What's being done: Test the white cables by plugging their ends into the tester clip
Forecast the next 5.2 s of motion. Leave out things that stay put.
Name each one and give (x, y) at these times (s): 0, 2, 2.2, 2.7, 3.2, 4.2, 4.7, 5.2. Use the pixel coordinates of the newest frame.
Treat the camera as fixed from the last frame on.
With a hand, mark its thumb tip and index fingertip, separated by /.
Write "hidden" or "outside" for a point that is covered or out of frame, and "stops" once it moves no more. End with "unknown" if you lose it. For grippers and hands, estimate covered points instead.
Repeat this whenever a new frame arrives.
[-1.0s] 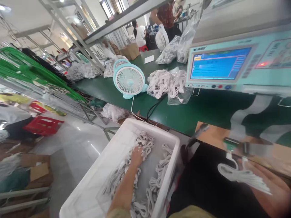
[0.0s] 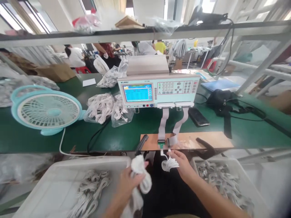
coiled white cable: (141, 174) (193, 183) (189, 195) (175, 197) (173, 167) (171, 162) stops
coiled white cable: (135, 202) hidden (177, 186) (170, 209) (167, 184) (162, 179) (164, 180) (164, 178)
right hand: (170, 152)/(169, 156) (201, 188)/(196, 183) (193, 190)/(190, 186) (178, 188)/(177, 188) (173, 154)/(173, 160) (171, 150)/(170, 156) (172, 149)/(166, 154) (171, 151)/(167, 155)

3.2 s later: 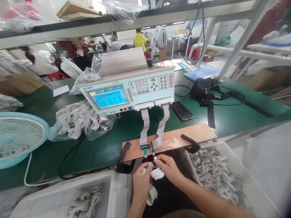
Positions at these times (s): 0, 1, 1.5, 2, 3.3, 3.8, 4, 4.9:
coiled white cable: (157, 174) (154, 169) (155, 170) (154, 170) (155, 172) (156, 173) (156, 172) (154, 168)
coiled white cable: (152, 194) (147, 191) (148, 191) (148, 189) stops
left hand: (152, 163)/(152, 165) (147, 160)/(149, 166) (147, 157)/(151, 163) (147, 156)/(149, 163) (148, 157)/(151, 164) (148, 158)/(150, 166) (148, 158)/(150, 165) (146, 157)/(150, 162)
right hand: (156, 160)/(157, 166) (152, 157)/(153, 163) (152, 156)/(149, 161) (152, 158)/(150, 162) (155, 160)/(155, 167) (154, 158)/(152, 162) stops

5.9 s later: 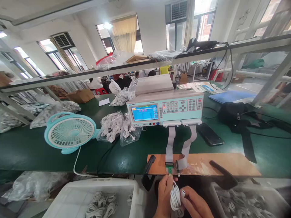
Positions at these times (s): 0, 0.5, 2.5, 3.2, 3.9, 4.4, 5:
coiled white cable: (176, 199) (179, 193) (179, 190) hidden hidden hidden hidden
coiled white cable: (175, 211) (175, 210) hidden outside (205, 211) outside (186, 206)
left hand: (172, 173)/(177, 183) (172, 175)/(175, 183) (172, 174)/(173, 182) (179, 187)/(182, 203) outside outside (179, 194)/(174, 187)
right hand: (182, 197)/(181, 204) (177, 180)/(183, 186) (178, 178)/(176, 183) outside (203, 204)/(198, 211) outside/(195, 212) (185, 191)/(186, 195)

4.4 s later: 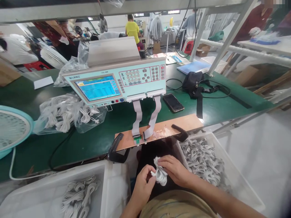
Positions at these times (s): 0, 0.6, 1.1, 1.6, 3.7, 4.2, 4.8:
coiled white cable: (160, 173) (150, 164) (146, 158) (146, 158) (144, 157) (148, 159) (145, 153)
coiled white cable: hidden hidden hidden hidden outside (137, 169) (139, 168)
left hand: (154, 176)/(155, 175) (145, 158)/(142, 154) (141, 151)/(144, 154) (138, 149)/(141, 154) (77, 211)/(86, 183) (136, 165)/(139, 148) (138, 166)/(140, 152)
right hand: (165, 170)/(157, 166) (149, 154)/(150, 157) (144, 148)/(148, 151) (143, 146)/(146, 151) (142, 146)/(144, 150) (144, 146)/(146, 151) (144, 146)/(147, 153)

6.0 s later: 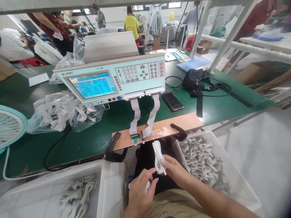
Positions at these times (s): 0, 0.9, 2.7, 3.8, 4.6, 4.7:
coiled white cable: (159, 157) (158, 174) (144, 159) (143, 159) hidden hidden
coiled white cable: (147, 186) (149, 186) (140, 174) (141, 174) (160, 206) (160, 204)
left hand: (157, 179)/(156, 171) (155, 170)/(152, 172) (137, 148)/(139, 153) (140, 148)/(142, 152) (159, 177)/(161, 179) (159, 192)/(158, 191)
right hand: (161, 160)/(162, 166) (154, 163)/(156, 168) (141, 145)/(142, 150) (141, 149)/(144, 155) (163, 208)/(160, 205) (163, 204)/(161, 203)

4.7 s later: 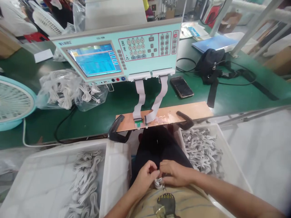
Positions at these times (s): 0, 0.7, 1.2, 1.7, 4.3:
coiled white cable: (159, 182) (150, 146) (147, 144) stops
left hand: (159, 172)/(158, 171) (149, 139)/(147, 140) (143, 136)/(144, 140) (140, 131)/(142, 137) unknown
right hand: (161, 182)/(160, 181) (147, 133)/(147, 137) (146, 130)/(147, 135) stops

